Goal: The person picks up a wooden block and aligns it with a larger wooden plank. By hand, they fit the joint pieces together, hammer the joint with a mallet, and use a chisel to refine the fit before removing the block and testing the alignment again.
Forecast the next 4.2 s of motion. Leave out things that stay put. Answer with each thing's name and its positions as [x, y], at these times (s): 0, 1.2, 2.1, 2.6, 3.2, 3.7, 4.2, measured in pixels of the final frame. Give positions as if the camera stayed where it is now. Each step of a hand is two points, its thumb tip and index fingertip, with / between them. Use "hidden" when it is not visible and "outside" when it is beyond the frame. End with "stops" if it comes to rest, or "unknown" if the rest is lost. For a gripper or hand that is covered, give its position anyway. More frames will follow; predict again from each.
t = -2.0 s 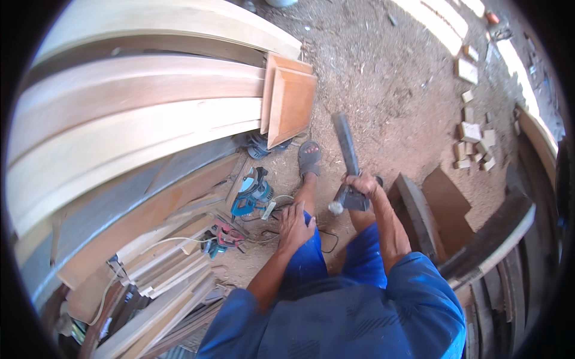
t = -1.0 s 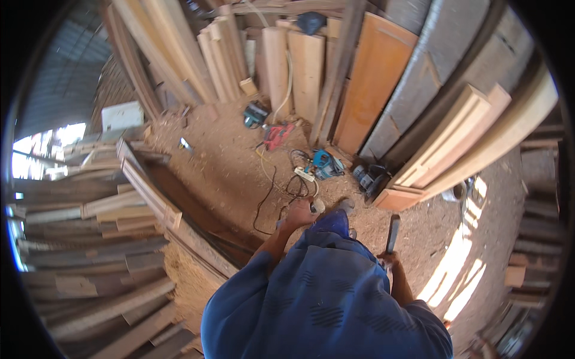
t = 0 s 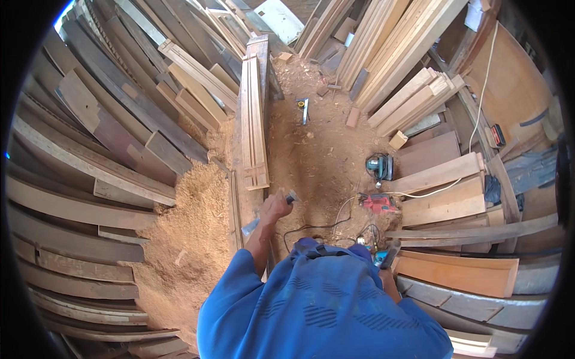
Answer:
dark steel hatchet used as a mallet: [389, 258] [380, 143] [362, 89] [323, 38] [264, 34] [264, 35] [260, 37]
chisel with a pale worn handle end: [289, 199] [266, 158] [266, 94] [263, 96] [266, 97] [261, 66] [251, 48]
left hand: [291, 205]/[282, 196] [272, 160]/[256, 163] [271, 93]/[256, 98] [269, 92]/[257, 102] [271, 92]/[261, 104] [254, 65]/[256, 67] [248, 47]/[247, 51]
right hand: [375, 268]/[378, 268] [376, 154]/[377, 150] [359, 95]/[362, 99] [320, 43]/[322, 43] [264, 36]/[262, 35] [260, 32]/[261, 38] [256, 38]/[258, 42]

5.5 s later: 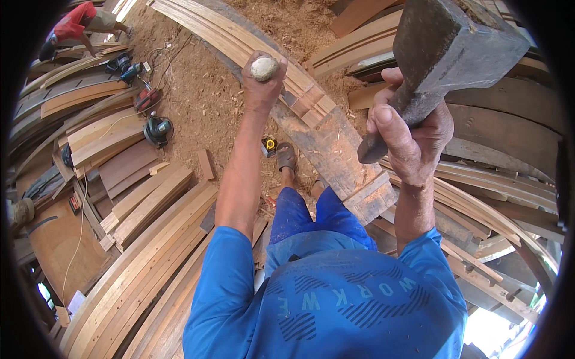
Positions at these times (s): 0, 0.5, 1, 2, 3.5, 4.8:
dark steel hatchet used as a mallet: [427, 81] [419, 75] [318, 69] [313, 51] [320, 61] [301, 127]
chisel with a pale worn handle end: [264, 70] [272, 72] [277, 87] [277, 77] [275, 83] [275, 73]
left hand: [286, 60]/[275, 65] [294, 65]/[282, 68] [296, 79]/[286, 68] [297, 72]/[286, 65] [296, 74]/[284, 70] [293, 71]/[279, 58]
right hand: [378, 107]/[388, 74] [371, 108]/[381, 71] [338, 90]/[342, 73] [335, 78]/[336, 62] [344, 85]/[342, 69] [303, 152]/[310, 126]

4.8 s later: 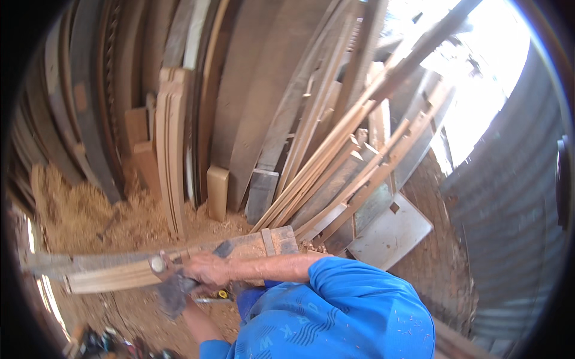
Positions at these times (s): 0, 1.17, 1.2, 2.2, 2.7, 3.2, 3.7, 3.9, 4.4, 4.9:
dark steel hatchet used as a mallet: [184, 283] [258, 258] [259, 257] [204, 227] [184, 231] [169, 246] [163, 247] [164, 247] [245, 251] [252, 259]
chisel with a pale worn handle end: [162, 266] [193, 278] [194, 281] [151, 265] [161, 261] hidden hidden hidden [206, 270] [216, 305]
left hand: [165, 255]/[154, 256] [209, 283]/[186, 268] [209, 285]/[192, 273] [152, 251]/[152, 256] [164, 247]/[161, 249] [175, 249]/[166, 246] [166, 248]/[152, 246] [162, 248]/[151, 245] [214, 273]/[193, 256] [220, 309]/[208, 298]
right hand: [199, 289]/[186, 278] [239, 269]/[245, 254] [240, 267]/[247, 255] [203, 248]/[199, 237] [187, 247]/[181, 238] [179, 247]/[171, 242] [180, 247]/[174, 242] [180, 248]/[171, 242] [246, 258]/[243, 246] [241, 261]/[244, 256]

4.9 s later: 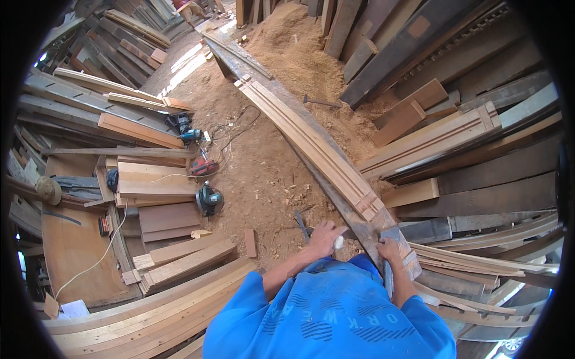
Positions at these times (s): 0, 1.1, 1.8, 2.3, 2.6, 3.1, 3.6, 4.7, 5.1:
dark steel hatchet used as a mallet: [385, 253] [376, 218] [383, 225] [383, 225] [383, 225] [383, 225] hidden hidden hidden
long grooved wooden plank: [310, 142] [310, 142] [302, 139] [300, 129] [301, 126] [298, 149] [297, 168] [300, 132] [274, 94]
thick reddish wooden block: [399, 124] [399, 124] [399, 124] [399, 124] [399, 124] [399, 124] [400, 125] [353, 85] [328, 62]
left hand: [336, 247]/[342, 232] [322, 259]/[317, 246] [273, 242]/[273, 231] [229, 196]/[227, 191] [254, 172]/[252, 168] [272, 124]/[275, 129] [271, 130]/[271, 134] [301, 113]/[298, 98] [294, 67]/[295, 55]
right hand: [377, 244]/[380, 244] [365, 233]/[373, 218] [347, 204]/[359, 192] [349, 194]/[362, 183] [331, 168]/[346, 160] [334, 153]/[339, 154] [416, 124]/[425, 119] [357, 77]/[366, 66] [280, 14]/outside

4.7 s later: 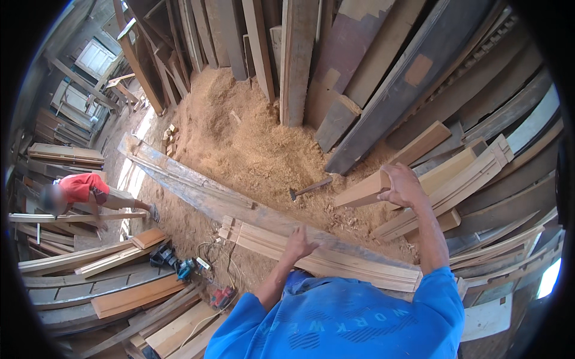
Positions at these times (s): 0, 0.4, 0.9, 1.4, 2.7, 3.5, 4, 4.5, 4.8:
long grooved wooden plank: [328, 260] [300, 267] [294, 253] [281, 247] stops
thick reddish wooden block: [367, 188] [328, 175] [263, 174] [214, 184] [200, 200] [201, 198] [199, 200] [222, 189] [255, 205]
left hand: [319, 242]/[304, 223] [303, 220]/[289, 196] [222, 225]/[224, 217] [244, 232]/[252, 227] [245, 230]/[235, 223] [246, 228]/[237, 222] [245, 229]/[236, 222] [247, 230]/[236, 226] [260, 239]/[244, 230]
right hand: [383, 197]/[386, 171] [296, 228]/[319, 167] [240, 195]/[241, 160] [188, 202]/[189, 177] [185, 205]/[187, 188] [186, 199]/[188, 184] [187, 207]/[187, 190] [207, 199]/[206, 186] [216, 179]/[214, 186]

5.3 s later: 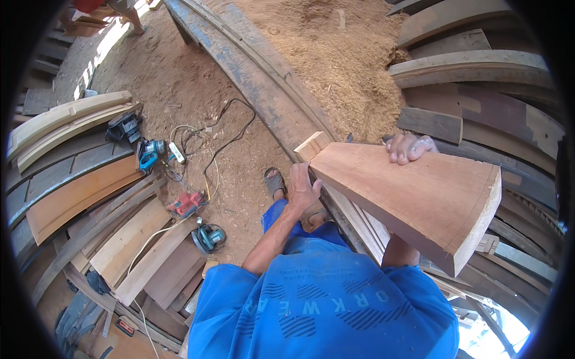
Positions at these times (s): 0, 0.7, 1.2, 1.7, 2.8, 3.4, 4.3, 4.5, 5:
thick reddish wooden block: [404, 193] [393, 200] [378, 192] [377, 205] [257, 135] [300, 94] [378, 126] [376, 128] [375, 140]
left hand: [318, 182]/[308, 163] [320, 146]/[328, 134] [316, 152]/[323, 138] [298, 158]/[302, 139] [310, 166]/[305, 153] [295, 171]/[303, 146] [306, 162]/[321, 153] [300, 157]/[320, 145] [302, 156]/[324, 142]
right hand: [434, 162]/[415, 160] [424, 173]/[399, 149] [432, 192]/[380, 146] [429, 199]/[380, 152] [332, 194]/[343, 178] [417, 254]/[458, 179] [374, 212]/[449, 178] [376, 214]/[447, 174] [373, 218]/[443, 175]

